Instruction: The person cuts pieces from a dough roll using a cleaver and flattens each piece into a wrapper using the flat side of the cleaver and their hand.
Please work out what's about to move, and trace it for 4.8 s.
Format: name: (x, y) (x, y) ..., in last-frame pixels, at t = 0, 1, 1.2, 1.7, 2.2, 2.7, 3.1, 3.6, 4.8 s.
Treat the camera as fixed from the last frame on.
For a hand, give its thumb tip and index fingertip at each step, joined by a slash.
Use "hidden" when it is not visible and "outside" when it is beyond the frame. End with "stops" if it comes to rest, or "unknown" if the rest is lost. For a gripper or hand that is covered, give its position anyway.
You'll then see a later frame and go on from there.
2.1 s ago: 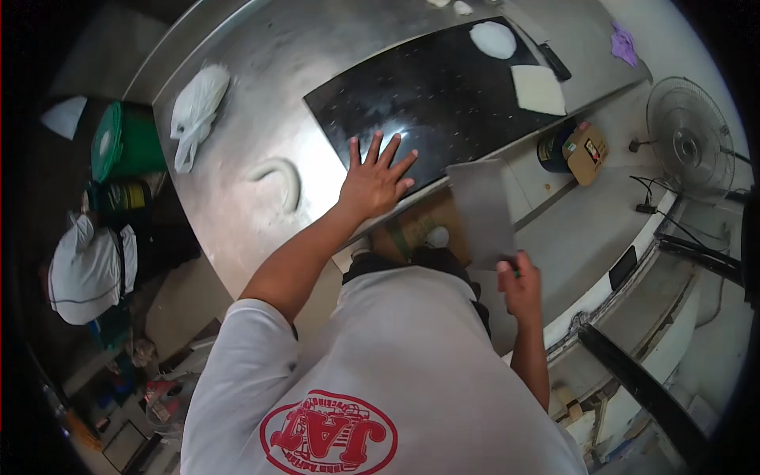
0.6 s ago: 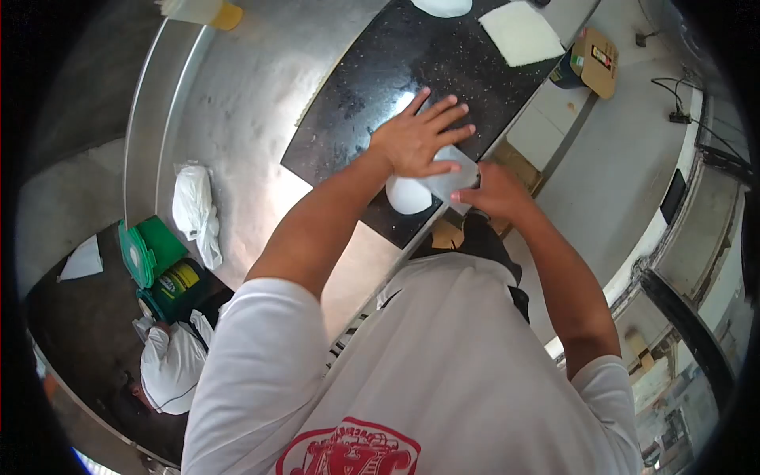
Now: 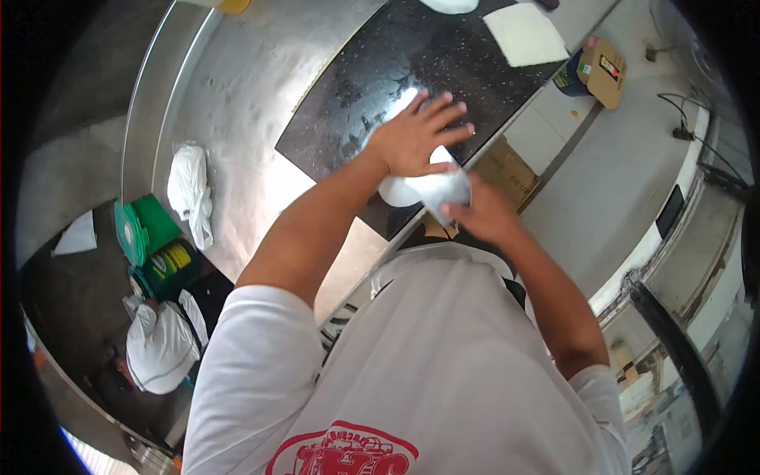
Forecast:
green-handled cleaver: (439, 185) (469, 140) (423, 155) (403, 193) (530, 143) (526, 54) (389, 196) (342, 260) (433, 221)
white dough piece: (400, 191) (400, 191) (392, 185) (397, 221) (481, 32) outside stops
left hand: (454, 168)/(469, 129) (470, 129)/(478, 84) (387, 141)/(366, 101) (401, 208)/(396, 192) (466, 14)/outside (383, 218)/(378, 208) (317, 249)/(305, 250) (298, 264)/(296, 262) (449, 204)/(462, 162)
right hand: (447, 211)/(467, 186) (473, 170)/(494, 148) (429, 202)/(452, 181) (422, 242)/(433, 221) (543, 196)/(546, 184) (540, 86)/(537, 90) (418, 235)/(422, 233) (383, 275)/(385, 269) (444, 221)/(450, 211)

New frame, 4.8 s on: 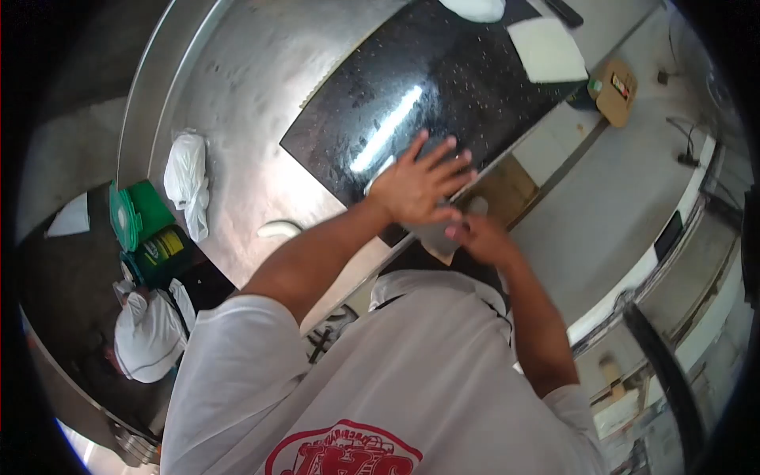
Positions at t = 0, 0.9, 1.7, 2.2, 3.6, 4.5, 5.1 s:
green-handled cleaver: (437, 229) (451, 238) (458, 182) (484, 165) (574, 133) (309, 272) (449, 257)
left hand: (456, 215)/(473, 174) (460, 235)/(483, 199) (475, 168)/(490, 128) (497, 155)/(516, 116) (444, 55)/(416, 30) (307, 268)/(298, 262) (371, 229)/(362, 216)
right hand: (448, 231)/(454, 220) (450, 252)/(470, 222) (464, 206)/(481, 177) (491, 192)/(512, 169) (585, 191)/(585, 186) (350, 296)/(350, 288) (472, 297)/(479, 295)

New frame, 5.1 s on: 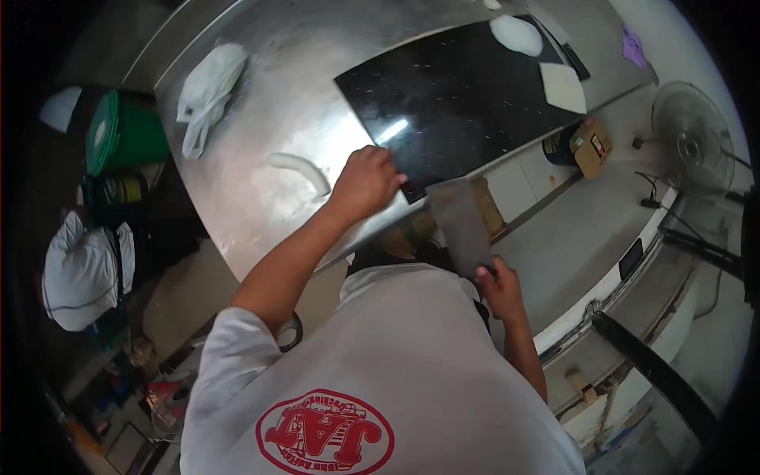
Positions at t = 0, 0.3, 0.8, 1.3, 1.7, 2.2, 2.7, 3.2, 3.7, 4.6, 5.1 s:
green-handled cleaver: (460, 227) (604, 127) (437, 215) (448, 213) (448, 205) (457, 207) (453, 205) (502, 149) (444, 165) (581, 133) (515, 134)
white dough piece: hidden hidden hidden hidden hidden hidden hidden (444, 158) (440, 167) (508, 39) (508, 39)
left hand: (399, 178)/(391, 166) (476, 172)/(481, 137) (465, 197)/(482, 168) (465, 204)/(489, 182) (468, 195)/(491, 172) (473, 199)/(491, 175) (468, 199)/(488, 172) (516, 129)/(531, 99) (436, 159)/(441, 139) (489, 65)/(480, 38) (338, 195)/(313, 197)
right hand: (479, 267)/(482, 269) (591, 151)/(579, 151) (450, 221)/(452, 216) (449, 221)/(471, 192) (450, 222)/(464, 206) (460, 219)/(474, 194) (453, 215)/(466, 195) (494, 177)/(510, 171) (441, 206)/(459, 202) (584, 171)/(582, 172) (515, 171)/(516, 173)

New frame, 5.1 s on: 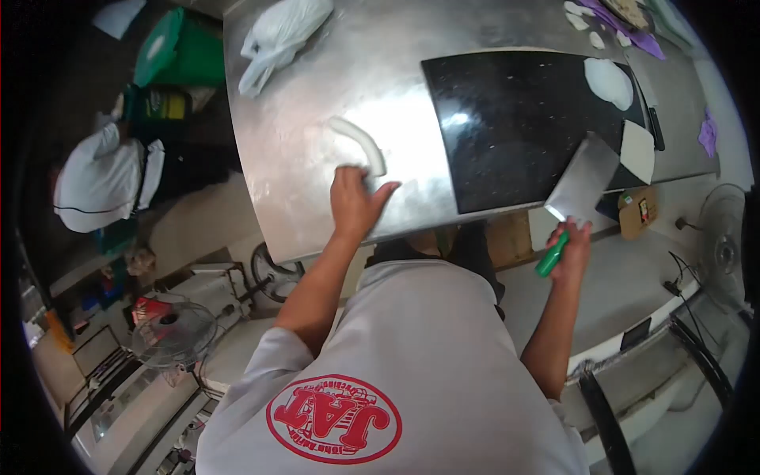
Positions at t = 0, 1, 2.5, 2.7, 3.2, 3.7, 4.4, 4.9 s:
green-handled cleaver: (582, 182) (501, 253) (519, 207) (514, 209) (519, 210) (524, 211) (515, 183) (507, 199)
white dough piece: hidden hidden (487, 185) (487, 185) (487, 185) (487, 185) (506, 177) (504, 201)
left hand: (392, 181)/(366, 176) (465, 191)/(459, 181) (532, 210)/(560, 195) (534, 208)/(558, 190) (540, 203)/(563, 183) (546, 206)/(573, 188) (542, 147)/(550, 125) (508, 185)/(516, 174)
right hand: (569, 217)/(569, 219) (507, 295)/(510, 295) (519, 221)/(531, 219) (511, 229)/(524, 218) (516, 228)/(530, 218) (521, 231)/(533, 218) (492, 217)/(514, 213) (505, 239)/(513, 232)

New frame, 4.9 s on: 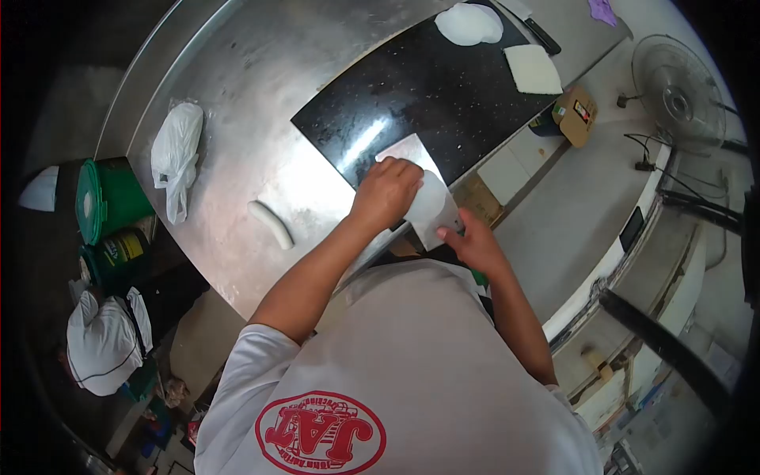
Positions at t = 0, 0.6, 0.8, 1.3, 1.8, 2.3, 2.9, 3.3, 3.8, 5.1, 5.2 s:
green-handled cleaver: (426, 194) (522, 146) (550, 130) (505, 128) (287, 264) (424, 243) (529, 90) (436, 197) (448, 187) (443, 219) (452, 207)
white dough piece: (424, 197) (487, 55) (453, 36) stops
white dough piece: hidden hidden hidden hidden (276, 259) (313, 237) (368, 208) (408, 188) (408, 188) hidden hidden
left hand: (417, 183)/(419, 169) (473, 31)/(468, 23) (427, 50)/(414, 43) (298, 247)/(279, 250) (278, 265)/(270, 260) (350, 215)/(337, 228) (461, 161)/(455, 124) (453, 180)/(466, 144) (460, 179)/(480, 148) (453, 218)/(468, 183) (465, 202)/(482, 168)
right hand: (441, 230)/(449, 217) (540, 185)/(543, 179) (565, 169)/(562, 170) (508, 162)/(509, 163) (334, 279)/(334, 273) (459, 268)/(463, 264) (532, 115)/(528, 125) (448, 203)/(451, 199) (450, 201)/(467, 188) (445, 231)/(456, 211) (452, 218)/(467, 200)

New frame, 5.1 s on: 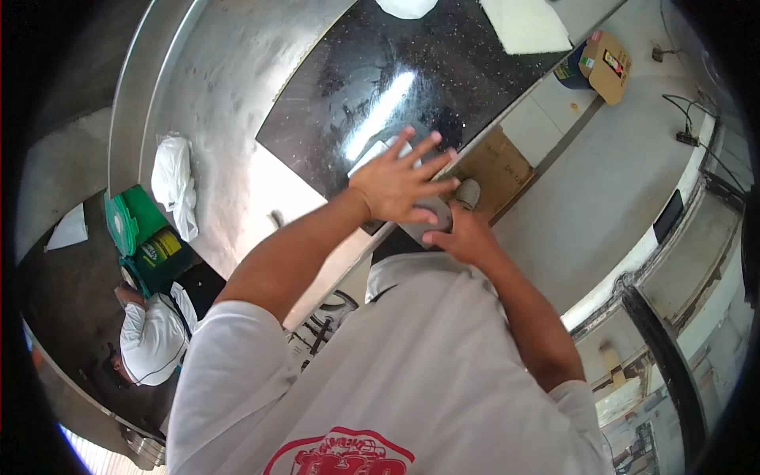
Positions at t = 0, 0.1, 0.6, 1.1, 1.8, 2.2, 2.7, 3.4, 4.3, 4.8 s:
green-handled cleaver: (427, 217) (439, 202) (406, 155) (396, 192) (582, 64) (510, 84) (283, 271) (491, 212) (421, 171) (428, 167)
long white dough roll: (273, 221) (273, 221) (273, 221) (273, 221) (273, 221) (276, 236) (272, 244) (293, 252) hidden hidden
white dough piece: hidden hidden (396, 163) (402, 208) (402, 2) stops
white dough piece: hidden hidden hidden hidden hidden hidden (280, 252) hidden (385, 182) (385, 182)
left hand: (434, 219)/(453, 176) (448, 200)/(469, 157) (374, 129)/(363, 84) (394, 207)/(394, 187) (387, 79)/(376, 60) (295, 247)/(273, 256) (279, 266)/(272, 264) (412, 187)/(400, 145) (430, 150)/(444, 107) (437, 164)/(457, 122)
right hand: (427, 234)/(445, 205) (437, 217)/(460, 190) (408, 207)/(430, 190) (416, 236)/(428, 219) (574, 131)/(571, 129) (516, 126)/(514, 129) (320, 284)/(322, 278) (514, 266)/(516, 257) (432, 183)/(446, 178) (432, 197)/(456, 167)

